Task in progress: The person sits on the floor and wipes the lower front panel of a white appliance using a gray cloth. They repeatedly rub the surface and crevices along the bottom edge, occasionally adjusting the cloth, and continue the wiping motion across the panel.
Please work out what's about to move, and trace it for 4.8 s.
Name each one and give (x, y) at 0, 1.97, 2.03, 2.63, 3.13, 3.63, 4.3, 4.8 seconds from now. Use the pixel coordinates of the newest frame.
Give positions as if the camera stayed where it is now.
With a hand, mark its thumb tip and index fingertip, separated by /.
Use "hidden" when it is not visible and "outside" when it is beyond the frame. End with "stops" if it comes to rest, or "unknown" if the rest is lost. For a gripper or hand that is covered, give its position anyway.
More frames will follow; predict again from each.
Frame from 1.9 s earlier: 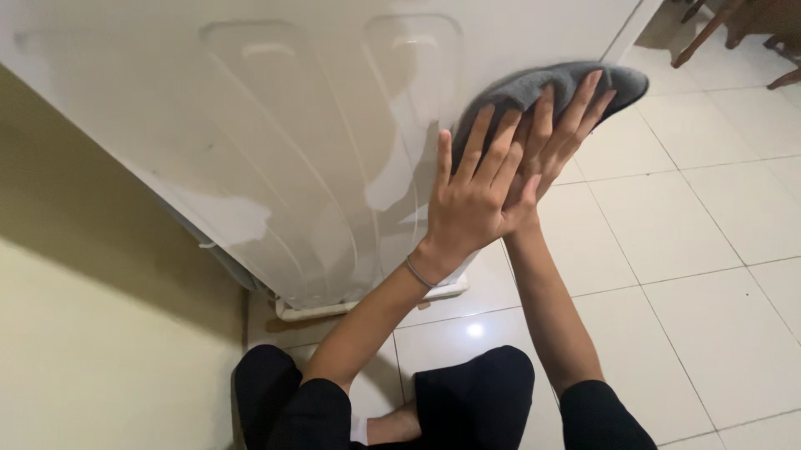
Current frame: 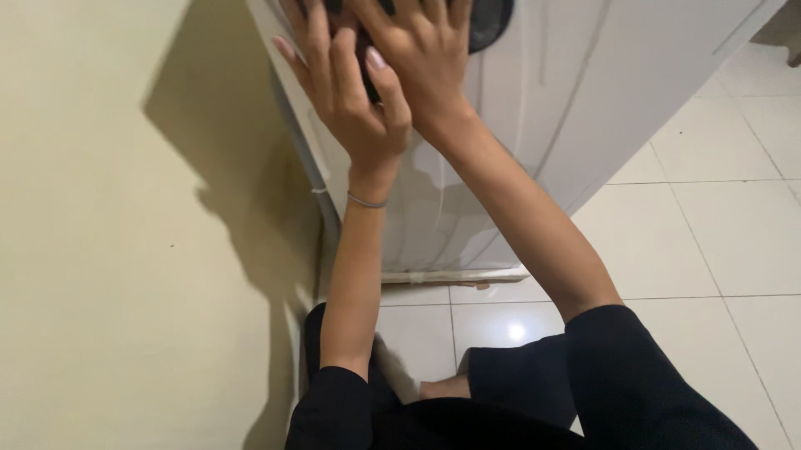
gray cloth with black trim: (423, 25) (480, 54) (481, 56) (482, 67) (484, 66) (475, 66) (475, 72) (468, 109)
right hand: (366, 29)/outside (444, 38)/outside (442, 50)/(457, 5) (440, 69)/(445, 31) (435, 55)/(440, 17) (428, 82)/(423, 47) (426, 86)/(428, 63) (431, 113)/(433, 99)

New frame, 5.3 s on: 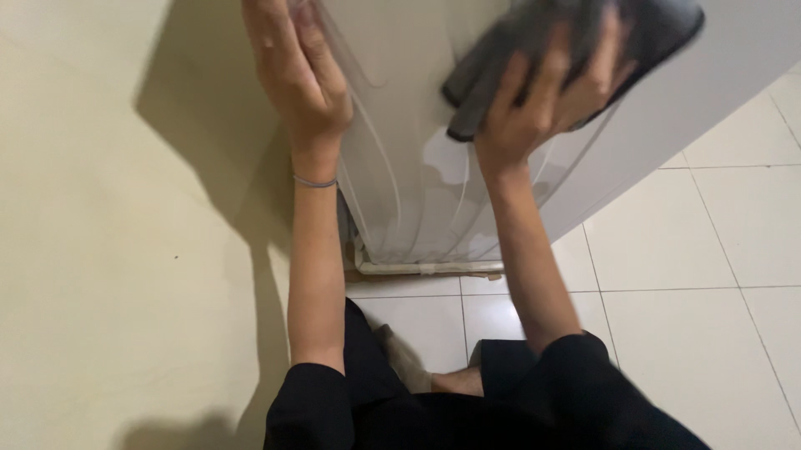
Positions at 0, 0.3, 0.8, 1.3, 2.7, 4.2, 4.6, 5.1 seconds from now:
gray cloth with black trim: (576, 55) (522, 60) (531, 127) (484, 69) (442, 265) (470, 234) (454, 257) (452, 256)
left hand: (308, 21)/outside (326, 25)/outside (337, 24)/(331, 0) (354, 54)/(345, 32) (436, 269)/(421, 260) (454, 245)/(448, 247) (447, 266)/(430, 256) (442, 265)/(432, 260)
right hand: (515, 51)/(546, 20) (465, 63)/(477, 34) (478, 132)/(493, 107) (428, 55)/(460, 20) (445, 268)/(450, 264) (482, 238)/(489, 239) (464, 260)/(470, 256) (460, 257)/(470, 262)

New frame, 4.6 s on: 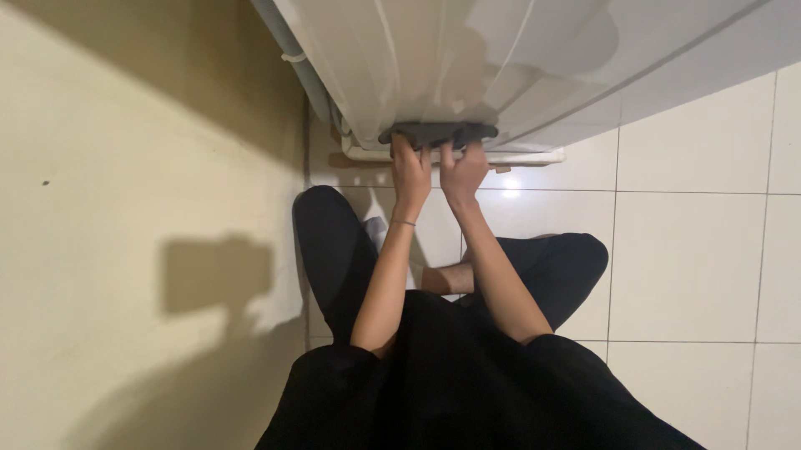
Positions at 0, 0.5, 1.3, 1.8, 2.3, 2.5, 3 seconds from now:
gray cloth with black trim: (438, 134) (436, 133) (534, 72) (559, 13) (541, 56) outside outside
left hand: (428, 144)/(407, 130) (422, 143)/(410, 135) (492, 88)/(468, 63) (500, 39)/outside (504, 69)/(489, 34) (528, 7)/outside unknown
right hand: (449, 140)/(458, 135) (445, 135)/(458, 142) (547, 76)/(631, 51) (554, 33)/outside (556, 70)/(590, 50) (615, 3)/outside outside

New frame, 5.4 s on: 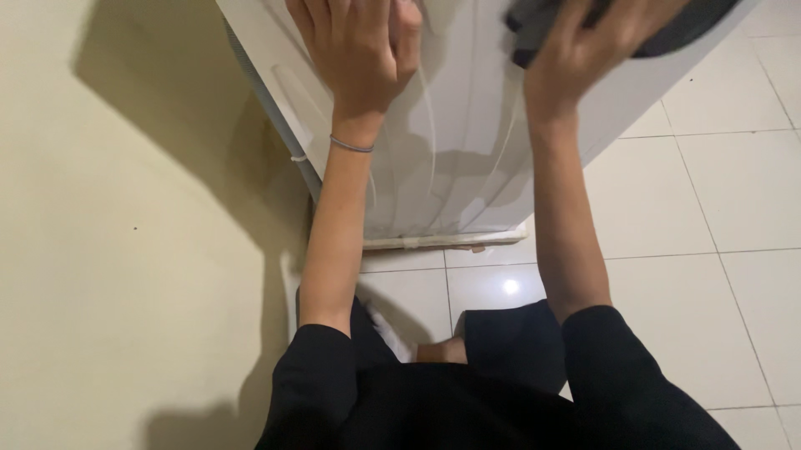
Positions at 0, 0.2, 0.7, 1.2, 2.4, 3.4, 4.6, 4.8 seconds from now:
gray cloth with black trim: (619, 20) (552, 28) (564, 43) (542, 25) outside (597, 14) (637, 17) (548, 76)
right hand: outside (513, 30)/outside (527, 44)/(554, 15) (506, 30)/outside (484, 6)/outside (521, 11)/outside (570, 17)/(651, 2) (501, 93)/(542, 54)

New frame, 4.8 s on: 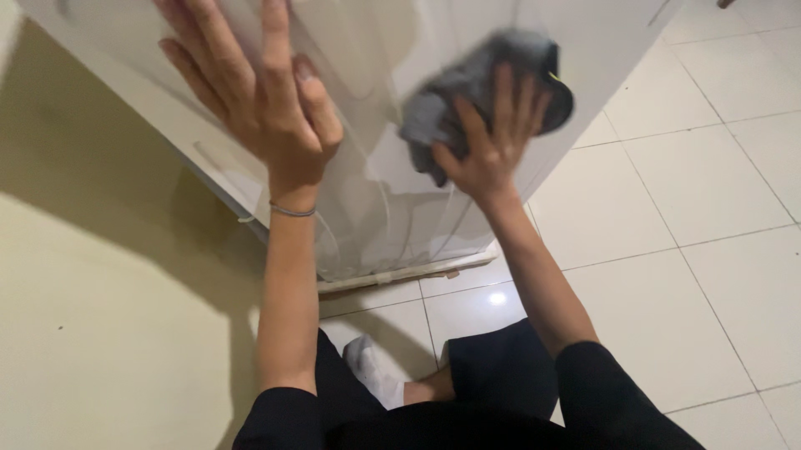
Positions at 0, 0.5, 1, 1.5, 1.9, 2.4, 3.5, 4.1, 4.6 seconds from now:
gray cloth with black trim: (486, 104) (553, 37) (546, 50) (537, 82) (545, 50) (546, 36) (634, 11) (478, 18) (592, 25)
left hand: (295, 65)/outside (313, 62)/outside (311, 65)/outside (309, 67)/(291, 1) (308, 69)/(294, 1) (311, 64)/outside (314, 69)/outside (322, 54)/outside (381, 142)/(376, 99)
right hand: (444, 124)/(475, 85) (485, 54)/outside (472, 71)/(518, 23) (482, 97)/(506, 57) (483, 80)/(510, 34) (489, 66)/(524, 7) (555, 30)/outside (408, 56)/outside (499, 55)/outside

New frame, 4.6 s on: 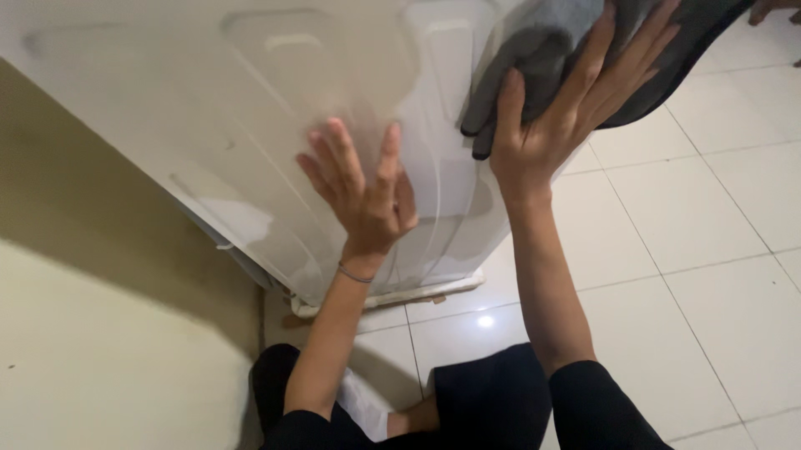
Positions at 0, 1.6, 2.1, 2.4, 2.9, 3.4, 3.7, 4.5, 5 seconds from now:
gray cloth with black trim: (596, 60) hidden (522, 129) (527, 135) (527, 141) (479, 208) (451, 248) (448, 250) (443, 253)
left hand: (392, 165)/(389, 124) (378, 171)/(376, 137) (377, 169)/(375, 136) (378, 169)/(378, 134) (395, 161)/(388, 132) (401, 260)/(403, 239) (418, 294)/(420, 284) (421, 261)/(433, 263) (416, 258)/(423, 264)

